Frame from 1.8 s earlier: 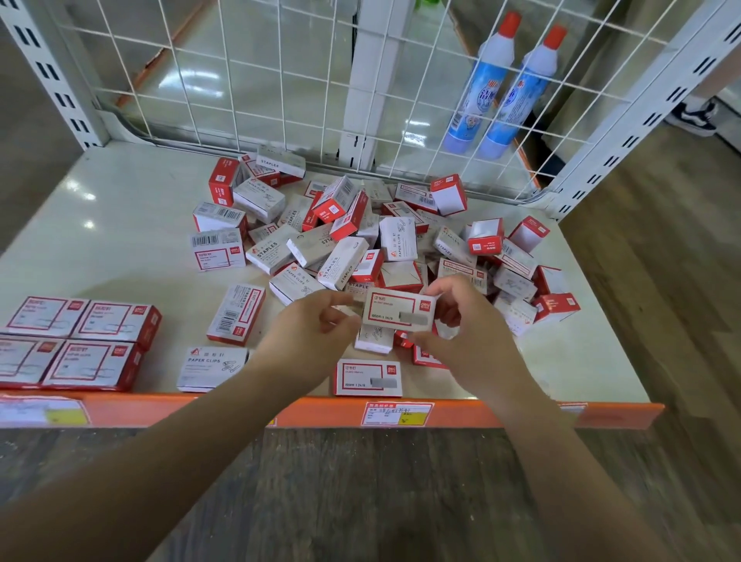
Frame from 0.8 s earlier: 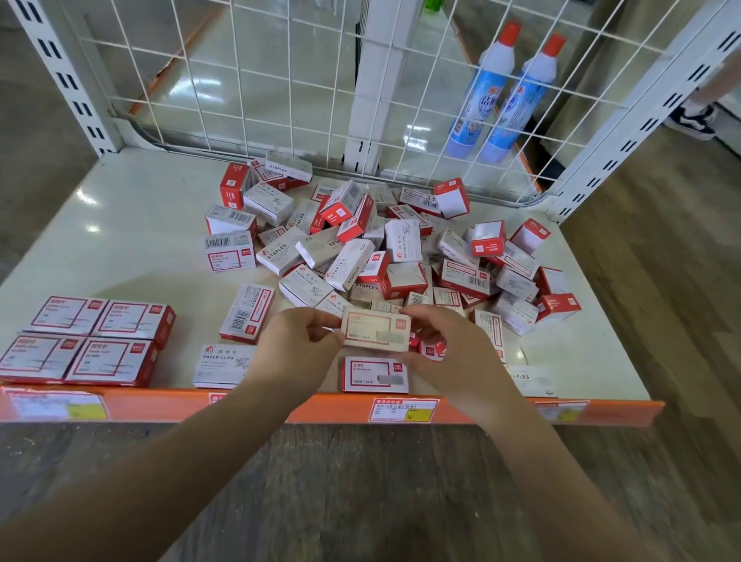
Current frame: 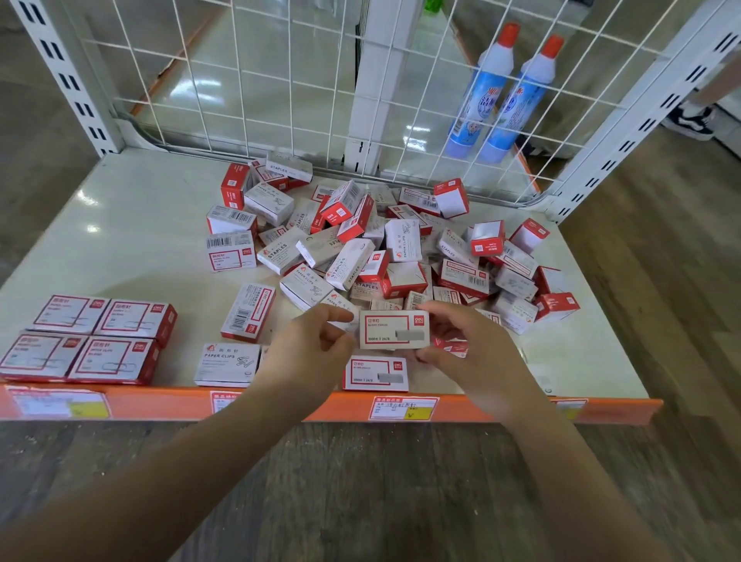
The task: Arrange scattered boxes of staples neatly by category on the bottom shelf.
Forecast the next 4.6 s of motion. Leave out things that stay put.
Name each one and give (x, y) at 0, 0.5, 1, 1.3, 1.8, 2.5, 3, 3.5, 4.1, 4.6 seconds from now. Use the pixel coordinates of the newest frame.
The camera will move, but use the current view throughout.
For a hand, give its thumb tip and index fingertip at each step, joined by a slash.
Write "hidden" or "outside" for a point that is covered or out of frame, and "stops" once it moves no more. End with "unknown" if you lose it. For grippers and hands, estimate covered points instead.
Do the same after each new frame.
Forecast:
flat red and white staples box: (395, 329) (448, 370) (446, 375) (444, 375) (442, 376) (423, 378) stops
red and white paper clip box: hidden (455, 323) (455, 323) (455, 323) (455, 323) (455, 323) (457, 312) (399, 315) (352, 330) (360, 329)
left hand: (350, 323)/(354, 310) (396, 365)/(401, 339) (405, 379)/(417, 352) (405, 378)/(415, 352) (404, 378)/(415, 350) (409, 370)/(417, 346) (375, 344)/(382, 320) (370, 296)/(374, 308) (333, 312)/(341, 313) (332, 300)/(340, 328)
right hand: (410, 345)/(408, 304) (458, 378)/(454, 345) (451, 382)/(447, 344) (446, 369)/(444, 343) (436, 384)/(434, 350) (453, 337)/(473, 332) (451, 323)/(469, 313) (403, 340)/(419, 298) (382, 336)/(382, 300) (384, 338)/(380, 308)

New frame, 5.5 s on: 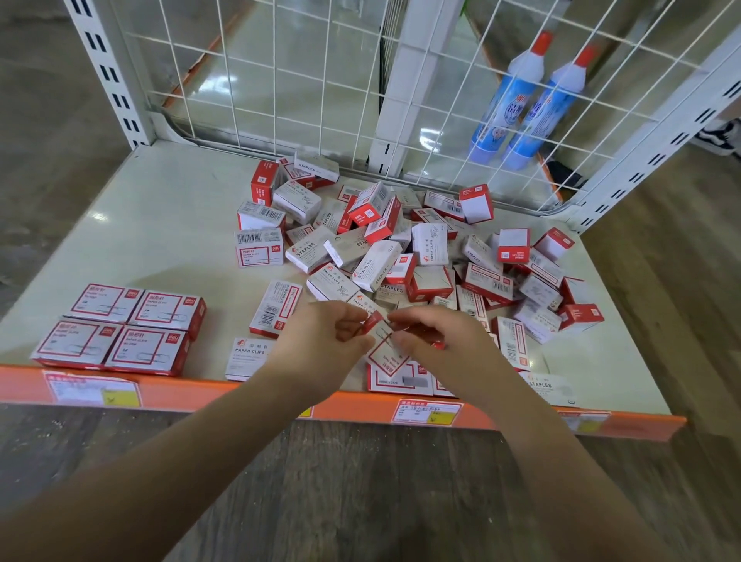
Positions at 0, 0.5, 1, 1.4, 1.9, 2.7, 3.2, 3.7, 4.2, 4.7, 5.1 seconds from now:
red and white paper clip box: (383, 344) (403, 316) (380, 320) (373, 314) (342, 317) (237, 276) (165, 264) (142, 268) (129, 270) stops
left hand: (371, 330)/(368, 307) (379, 345)/(387, 346) (345, 318)/(356, 308) (351, 316)/(350, 288) (314, 316)/(330, 296) (159, 305)/(170, 280) (151, 310)/(172, 289) (141, 320)/(167, 306) (129, 317)/(164, 315) (150, 332)/(168, 315) (196, 299)/(214, 283)
right hand: (391, 327)/(379, 307) (420, 304)/(416, 261) (397, 316)/(405, 312) (392, 316)/(385, 283) (345, 338)/(351, 302) (250, 291)/(255, 260) (179, 271)/(187, 247) (166, 264)/(162, 255) (156, 273)/(141, 257) (203, 259)/(182, 247) (276, 248)/(267, 217)

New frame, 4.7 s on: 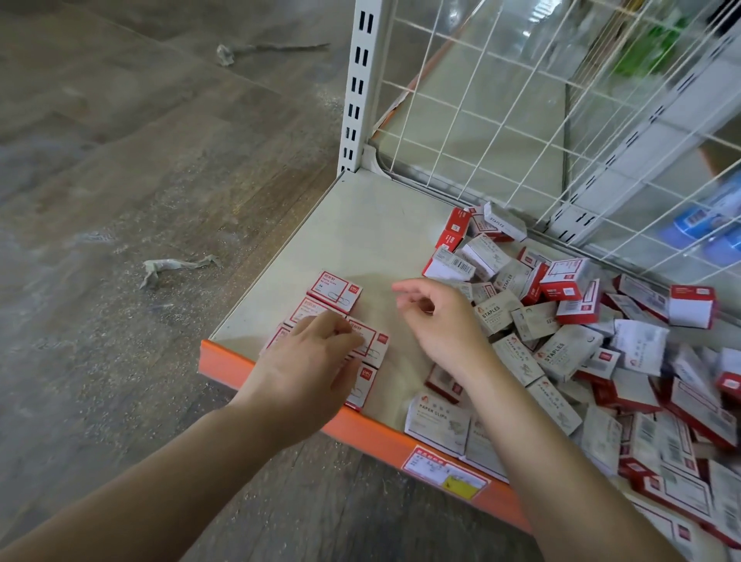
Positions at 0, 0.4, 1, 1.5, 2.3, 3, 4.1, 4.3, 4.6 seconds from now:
red and white paper clip box: (460, 292) (447, 296) (447, 299) (447, 342) (440, 339) (431, 320) (380, 312) stops
left hand: (352, 362)/(363, 346) (404, 345)/(410, 328) (392, 337)/(399, 314) (425, 342)/(431, 316) (413, 338)/(420, 319) (362, 327)/(368, 294) (359, 326)/(368, 302) (368, 322)/(377, 291) (369, 324)/(377, 290)
right hand: (402, 299)/(385, 283) (467, 304)/(462, 270) (466, 299)/(462, 273) (471, 329)/(456, 307) (447, 368)/(465, 322) (436, 345)/(451, 304) (397, 318)/(392, 294) (397, 317)/(392, 292) (413, 313)/(402, 284)

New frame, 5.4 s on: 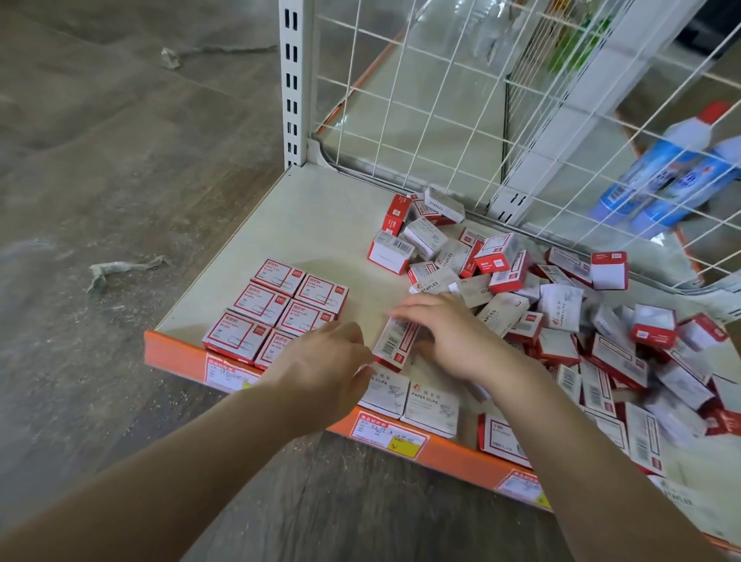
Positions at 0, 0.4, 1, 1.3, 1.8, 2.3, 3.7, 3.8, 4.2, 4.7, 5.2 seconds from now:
flat red and white staples box: (396, 341) (381, 327) (385, 324) (385, 333) (393, 318) (380, 328) (406, 321) (405, 320) (393, 315) (380, 321) (388, 326)
left hand: (383, 353)/(387, 343) (357, 339)/(366, 327) (358, 304)/(361, 305) (359, 320)/(361, 319) (355, 299)/(360, 332) (343, 319)/(353, 314) (376, 341)/(389, 346) (376, 342)/(391, 356) (356, 320)/(374, 318) (342, 308)/(351, 295) (349, 328)/(357, 303)
right hand: (413, 329)/(381, 303) (392, 329)/(386, 298) (397, 333)/(400, 290) (408, 326)/(403, 304) (416, 325)/(410, 309) (411, 344)/(404, 315) (411, 312)/(410, 289) (409, 312)/(412, 287) (412, 311)/(422, 301) (394, 337)/(410, 302) (407, 347)/(406, 299)

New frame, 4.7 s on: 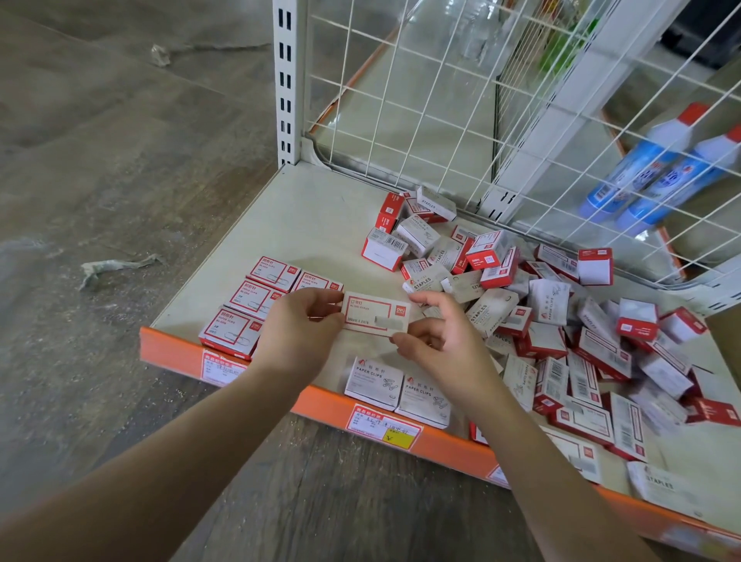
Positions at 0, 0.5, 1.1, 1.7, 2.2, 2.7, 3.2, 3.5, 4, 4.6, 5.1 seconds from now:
flat red and white staples box: (375, 314) (382, 319) (425, 330) (525, 383) (519, 418) (509, 413) (498, 423) stops
left hand: (337, 303)/(346, 290) (344, 323)/(352, 298) (386, 333)/(390, 307) (477, 371)/(483, 347) (497, 389)/(502, 364) (498, 392)/(504, 369) (513, 415)/(515, 380) (510, 426)/(515, 381) (513, 429)/(517, 384) (495, 383)/(504, 355) (483, 374)/(492, 357)
right hand: (389, 331)/(404, 297) (401, 340)/(400, 294) (449, 352)/(445, 314) (555, 411)/(557, 372) (555, 442)/(554, 410) (545, 435)/(538, 402) (534, 447)/(525, 412) (530, 446)/(516, 406) (536, 450)/(526, 403) (566, 396)/(568, 395) (545, 382)/(567, 402)

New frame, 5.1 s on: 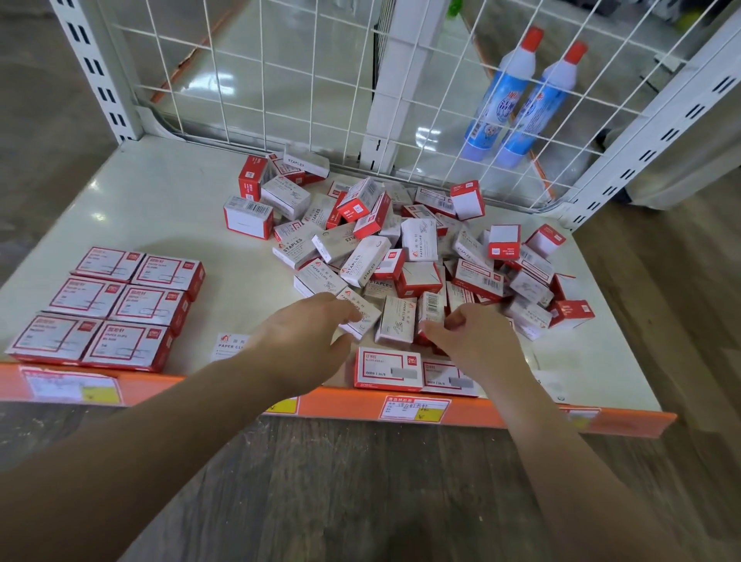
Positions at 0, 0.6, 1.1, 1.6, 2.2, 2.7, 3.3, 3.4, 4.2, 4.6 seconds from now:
red and white paper clip box: (431, 316) (419, 297) (361, 309) (344, 304) (314, 291) (246, 259) (180, 234) (175, 237) (142, 239) (137, 239)
left hand: (351, 322)/(365, 303) (348, 315)/(357, 284) (338, 303)/(351, 294) (321, 303)/(325, 284) (279, 289)/(278, 258) (166, 279)/(166, 242) (144, 280)/(172, 271) (142, 280)/(168, 279) (138, 279)/(164, 275) (137, 281)/(162, 276)
right hand: (421, 317)/(442, 330) (435, 305)/(431, 297) (387, 297)/(373, 278) (355, 327)/(353, 279) (325, 314)/(323, 275) (259, 276)/(260, 248) (189, 242)/(192, 224) (182, 243)/(186, 224) (155, 237)/(153, 226) (150, 236)/(152, 225)

